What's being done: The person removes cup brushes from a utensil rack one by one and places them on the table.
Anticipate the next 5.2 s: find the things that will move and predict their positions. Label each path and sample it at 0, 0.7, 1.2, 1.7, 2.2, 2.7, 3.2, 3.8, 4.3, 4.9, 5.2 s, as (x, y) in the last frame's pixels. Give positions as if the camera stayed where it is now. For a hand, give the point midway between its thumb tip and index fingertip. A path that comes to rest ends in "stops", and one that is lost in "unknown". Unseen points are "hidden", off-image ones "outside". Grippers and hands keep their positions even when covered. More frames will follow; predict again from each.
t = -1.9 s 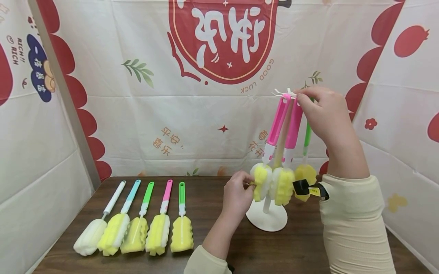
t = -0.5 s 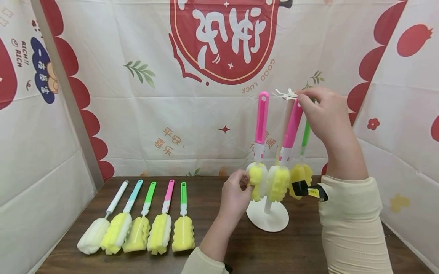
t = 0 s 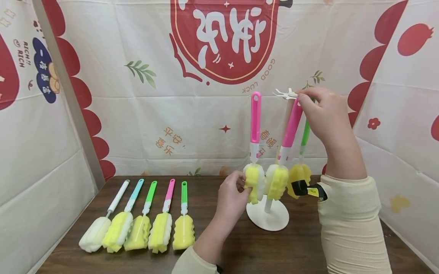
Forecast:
pink-handled sponge cup brush: (254, 151) (250, 154) (244, 161) (234, 167) (223, 173) (219, 181) (212, 185) (207, 196) (208, 203) (211, 209) (212, 214)
left hand: (256, 185) (250, 190) (244, 199) (235, 203) (226, 206) (223, 210) (216, 213) (212, 218) (212, 223) (214, 228) (214, 229)

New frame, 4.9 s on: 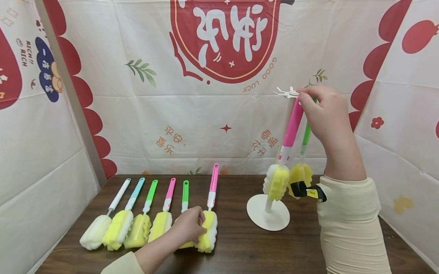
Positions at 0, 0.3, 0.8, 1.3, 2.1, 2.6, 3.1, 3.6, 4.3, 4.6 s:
left hand: (212, 227) (213, 229) (214, 228) (213, 227) (213, 227) (215, 222) (219, 217) (233, 219) (242, 212) (244, 210)

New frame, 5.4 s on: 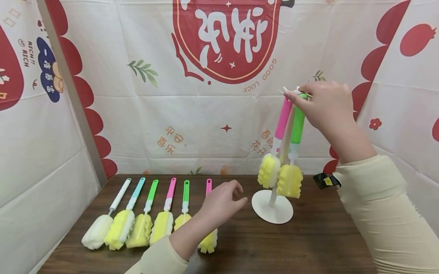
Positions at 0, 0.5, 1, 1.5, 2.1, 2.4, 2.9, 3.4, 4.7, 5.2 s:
pink-handled sponge cup brush: (276, 145) (276, 145) (276, 145) (282, 141) (283, 141) (284, 141) (284, 142) (282, 141) (268, 142) (263, 149)
left hand: (251, 198) (261, 185) (269, 175) (272, 171) (277, 165) (276, 165) (274, 168) (270, 166) (260, 168) (257, 171)
right hand: (299, 93) (301, 93) (303, 92) (303, 92) (304, 93) (305, 92) (305, 92) (306, 93) (308, 96) (308, 95)

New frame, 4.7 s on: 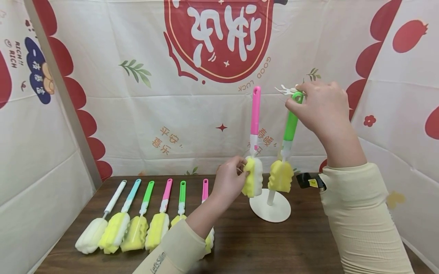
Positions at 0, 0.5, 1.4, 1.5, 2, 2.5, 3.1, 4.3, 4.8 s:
pink-handled sponge cup brush: (254, 144) (249, 150) (240, 169) (237, 173) (231, 184) (229, 193) (227, 203) (228, 212) (228, 213)
left hand: (254, 168) (251, 172) (244, 188) (243, 189) (237, 198) (235, 207) (233, 214) (233, 216) (235, 217)

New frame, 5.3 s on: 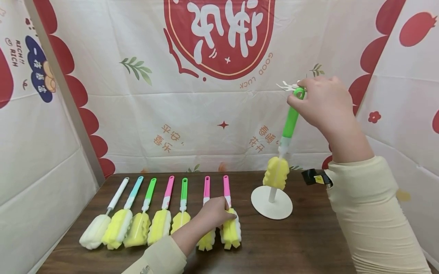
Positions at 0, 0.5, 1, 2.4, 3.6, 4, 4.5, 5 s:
white utensil rack with hooks: (283, 152) (282, 151) (282, 150) (288, 149) (298, 153) stops
left hand: (239, 216) (237, 211) (242, 200) (255, 196) (261, 194) (267, 180) (280, 177) (288, 177)
right hand: (303, 92) (302, 92) (308, 81) (305, 85) (314, 90) stops

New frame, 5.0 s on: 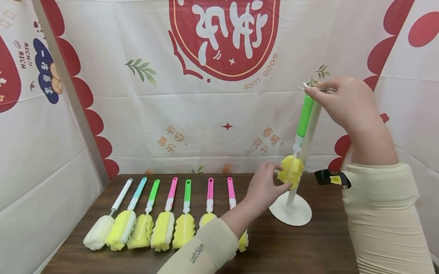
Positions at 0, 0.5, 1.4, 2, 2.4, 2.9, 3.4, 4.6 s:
green-handled sponge cup brush: (298, 142) (298, 142) (297, 143) (297, 143) (297, 144) (297, 143) (296, 145) (275, 165)
left hand: (294, 177) (300, 175) (294, 165) (295, 170) (294, 173) (294, 174) (294, 174) (281, 187)
right hand: (320, 89) (320, 88) (320, 87) (321, 86) (326, 85) stops

